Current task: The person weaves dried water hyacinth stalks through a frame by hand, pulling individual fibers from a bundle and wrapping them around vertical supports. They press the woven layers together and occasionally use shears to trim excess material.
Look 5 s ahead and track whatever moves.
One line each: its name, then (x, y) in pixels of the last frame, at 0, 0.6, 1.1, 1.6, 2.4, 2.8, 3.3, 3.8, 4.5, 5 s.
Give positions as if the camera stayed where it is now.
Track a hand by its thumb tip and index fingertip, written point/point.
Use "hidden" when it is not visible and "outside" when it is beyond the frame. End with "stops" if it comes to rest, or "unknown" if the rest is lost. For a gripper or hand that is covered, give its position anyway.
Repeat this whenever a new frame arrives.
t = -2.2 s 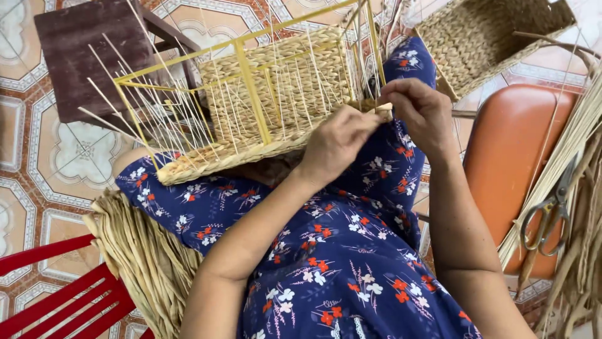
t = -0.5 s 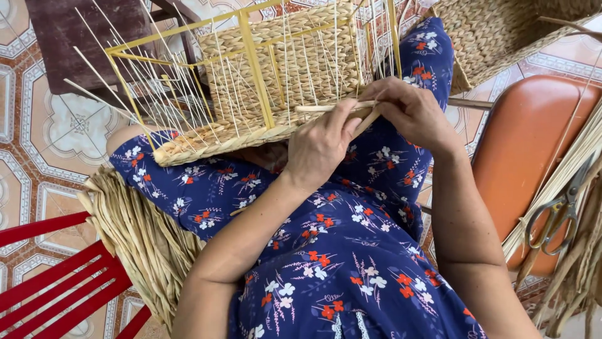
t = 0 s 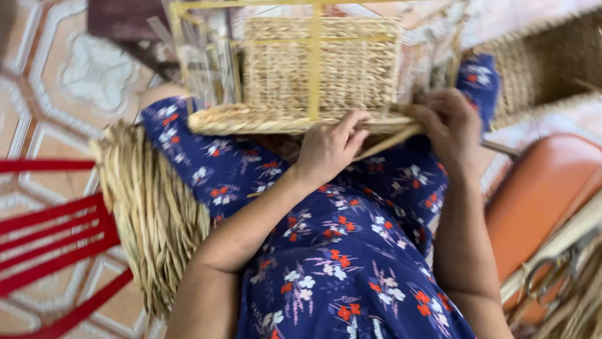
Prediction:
yellow wire basket frame, partly woven: (315, 64) (323, 63) (323, 65) (354, 68) (334, 68) (335, 65) (332, 63) (337, 64) (334, 64) (332, 64)
long dried hyacinth stalk: hidden (97, 176) (95, 181) (165, 169) (295, 149) (285, 148) (287, 158) (287, 162) (282, 166) (325, 159)
short dried hyacinth stalk: (386, 144) (359, 156) (357, 157) (364, 162) (455, 113) (369, 86) (364, 106) (273, 116) (301, 149) (365, 128)
left hand: (359, 126)/(356, 119) (127, 156)/(123, 152) (51, 120)/(56, 125) unknown
right hand: (421, 107)/(427, 99) (484, 94)/(479, 87) (476, 96)/(474, 93) (491, 120)/(487, 110) (448, 127)/(453, 126) (444, 120)/(446, 116) (452, 97)/(450, 94) (447, 104)/(440, 92) (455, 104)/(448, 100) (418, 105)/(419, 101)

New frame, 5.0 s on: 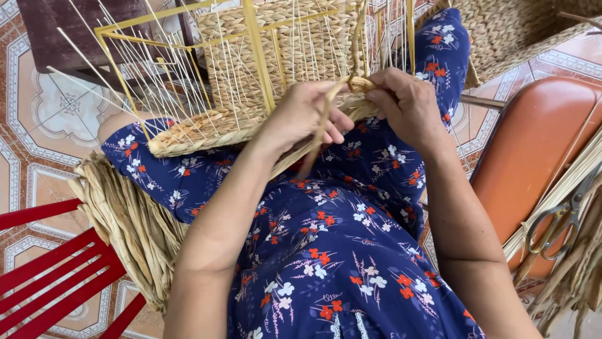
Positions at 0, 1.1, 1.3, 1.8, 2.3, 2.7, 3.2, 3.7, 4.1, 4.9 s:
long dried hyacinth stalk: (290, 160) (228, 208) (242, 198) (198, 160) (216, 118) (221, 118) (230, 107) (213, 98) (201, 168) (169, 206)
short dried hyacinth stalk: (323, 122) (262, 45) (255, 50) hidden hidden hidden hidden hidden hidden hidden
left hand: (335, 84)/(351, 87) (337, 120)/(329, 108) (349, 141)/(350, 89) (318, 119)/(308, 117) (333, 129)/(316, 114) (348, 147)/(341, 134) (343, 80)/(348, 77) (333, 117)/(312, 70) (319, 123)/(295, 115) (284, 117)/(310, 132)
right hand: (371, 90)/(372, 86) (369, 87)/(373, 82) (369, 84)/(372, 76) (350, 112)/(345, 87) (350, 94)/(354, 86) (353, 94)/(356, 83) (363, 89)/(360, 82) (350, 98)/(342, 96) (346, 89)/(351, 85) (333, 107)/(335, 100)

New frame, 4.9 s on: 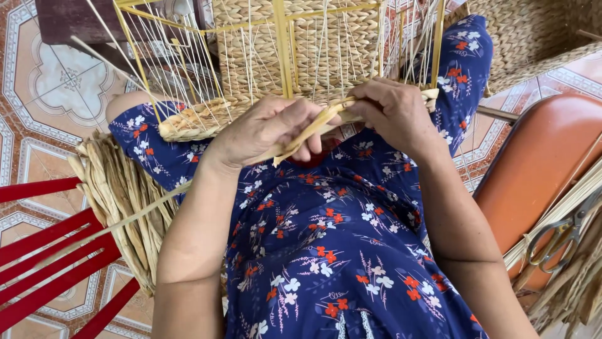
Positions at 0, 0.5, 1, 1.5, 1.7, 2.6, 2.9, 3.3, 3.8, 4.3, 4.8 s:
long dried hyacinth stalk: (179, 191) (190, 198) (237, 193) (228, 206) (232, 202) (218, 99) (309, 31) (257, 69) (213, 125) (200, 134) (202, 137)
left hand: (309, 110)/(330, 128) (327, 108)/(337, 110) (352, 123)/(351, 112) (320, 115)/(316, 109) (324, 130)/(317, 111) (324, 113)/(311, 98) (337, 98)/(338, 93) (328, 120)/(329, 103) (327, 133)/(314, 118) (309, 126)/(303, 115) (312, 99)/(309, 107)
right hand: (352, 105)/(355, 97) (357, 99)/(362, 97) (358, 96)/(350, 89) (352, 103)/(357, 98) (351, 94)/(357, 90) (336, 102)/(341, 95) (352, 94)/(353, 85) (338, 95)/(335, 91) (334, 93)/(337, 84) (322, 117)/(317, 99) (329, 98)/(333, 92)

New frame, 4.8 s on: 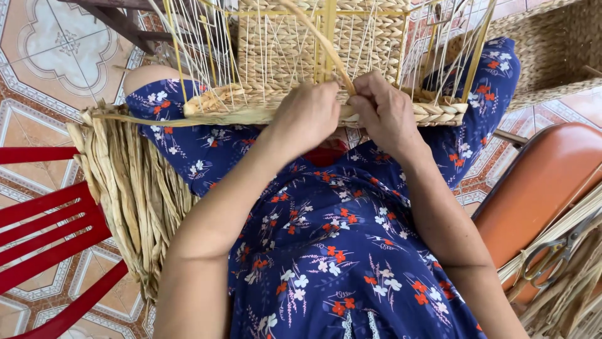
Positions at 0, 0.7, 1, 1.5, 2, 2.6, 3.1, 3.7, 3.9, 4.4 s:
yellow wire basket frame, partly woven: (325, 52) (323, 56) (322, 58) (306, 68) (302, 58) (316, 55) (327, 57) (332, 54) (334, 54) (329, 52)
long dried hyacinth stalk: (221, 120) (228, 142) (238, 166) (235, 193) (271, 158) (276, 156) (231, 188) (203, 205) (213, 190) (236, 152)
long dried hyacinth stalk: hidden hidden hidden hidden hidden (78, 158) (212, 181) (194, 154) (200, 142) (189, 169)
left hand: (337, 96)/(332, 104) (327, 108)/(321, 93) (322, 112)/(314, 104) (298, 141)/(292, 133) (134, 137)/(124, 133) (38, 114)/(44, 114) (345, 125)/(348, 116) (356, 113)/(351, 104) (354, 108)/(344, 105) (320, 118)/(329, 99)
right hand: (355, 98)/(360, 92) (349, 102)/(343, 95) (349, 97)/(354, 90) (349, 96)/(356, 92) (377, 92)/(379, 91) (396, 97)/(393, 96) (362, 99)/(369, 96) (365, 132)/(372, 128) (360, 117)/(365, 116) (366, 83)/(368, 81)

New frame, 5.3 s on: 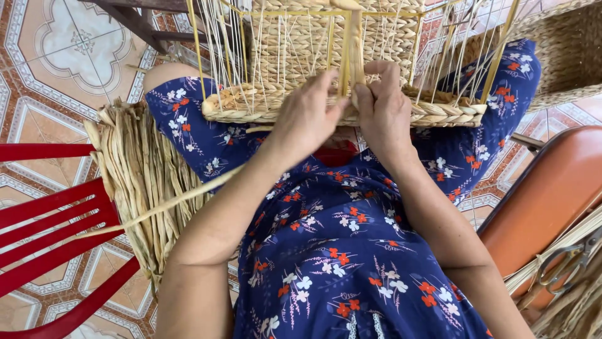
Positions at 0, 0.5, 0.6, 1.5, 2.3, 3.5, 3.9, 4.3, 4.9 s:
long dried hyacinth stalk: (356, 38) (336, 37) (340, 43) (216, 132) (207, 120) (222, 161) (214, 182) (212, 163) hidden
long dried hyacinth stalk: (188, 195) (229, 163) (229, 166) (285, 159) hidden (213, 57) (299, 112) (196, 146) (173, 155)
left hand: (342, 104)/(333, 82) (338, 68)/(335, 56) (344, 69)/(331, 59) (257, 151)/(257, 158) (321, 99)/(313, 94) (323, 120)/(334, 107) (296, 122)/(286, 107) (298, 121)/(307, 94) (304, 101)/(301, 101)
right hand: (361, 84)/(371, 68) (349, 93)/(347, 95) (348, 94)/(347, 92) (407, 84)/(401, 74) (330, 110)/(325, 87) (331, 92)/(329, 86) (322, 101)/(326, 94) (340, 83)/(340, 78) (315, 98)/(319, 88)

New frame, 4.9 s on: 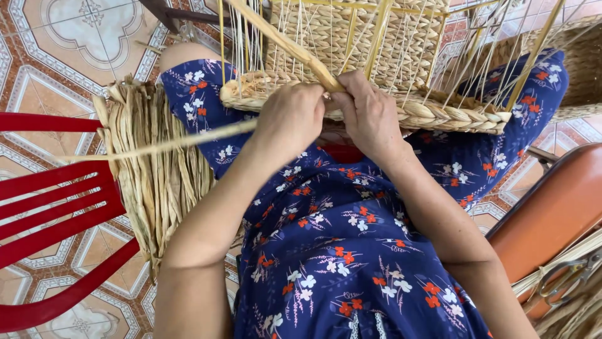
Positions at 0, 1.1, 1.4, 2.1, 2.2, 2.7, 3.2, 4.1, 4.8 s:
long dried hyacinth stalk: hidden (204, 142) (217, 134) (201, 137) (203, 134) (217, 141) (212, 170) (205, 145) (223, 87)
long dried hyacinth stalk: (188, 141) (195, 194) (175, 167) (169, 58) (198, 44) (279, 31) (200, 129) (170, 105) (167, 116)
left hand: (326, 97)/(322, 96) (291, 113)/(276, 103) (302, 110)/(304, 100) (309, 110)/(295, 100) (305, 103)/(298, 93) (313, 91)/(313, 92) (281, 111)/(278, 103) (280, 99)/(278, 97) (287, 91)/(284, 90)
right hand: (337, 94)/(342, 85) (331, 87)/(339, 81) (342, 85)/(343, 73) (315, 97)/(319, 88) (319, 92)/(325, 83) (323, 84)/(326, 79) (307, 100)/(305, 92) (299, 99)/(298, 92) (303, 90)/(305, 80)

